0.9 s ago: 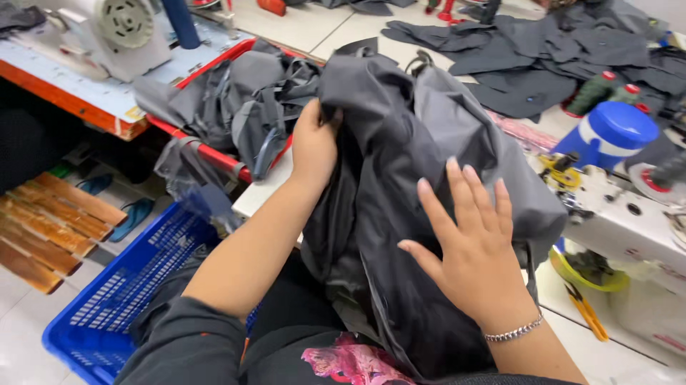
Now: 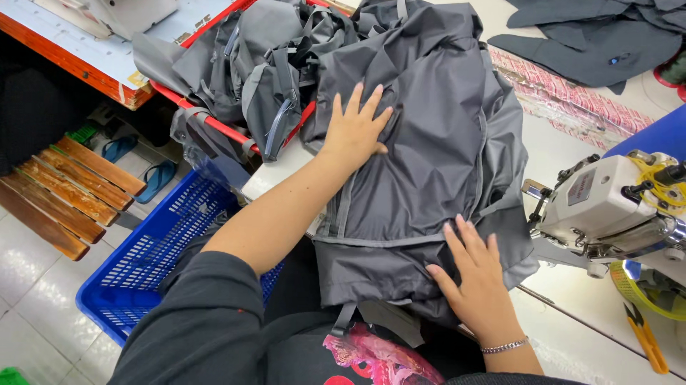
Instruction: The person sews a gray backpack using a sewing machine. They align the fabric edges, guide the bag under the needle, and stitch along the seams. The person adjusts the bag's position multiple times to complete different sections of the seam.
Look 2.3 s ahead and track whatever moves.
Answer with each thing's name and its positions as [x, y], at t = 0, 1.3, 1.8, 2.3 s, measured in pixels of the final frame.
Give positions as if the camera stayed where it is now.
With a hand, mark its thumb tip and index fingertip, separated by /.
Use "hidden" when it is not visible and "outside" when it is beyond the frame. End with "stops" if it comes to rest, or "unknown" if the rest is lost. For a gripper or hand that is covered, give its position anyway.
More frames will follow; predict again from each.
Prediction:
gray backpack: [418, 171] [436, 159] [430, 147] [427, 160]
left hand: [386, 150]/[390, 107] [409, 240]/[414, 214] [429, 301]/[433, 239] [370, 258]/[381, 261]
right hand: [432, 269]/[444, 226] [464, 261]/[460, 244] [441, 281]/[437, 272] [464, 254]/[462, 250]

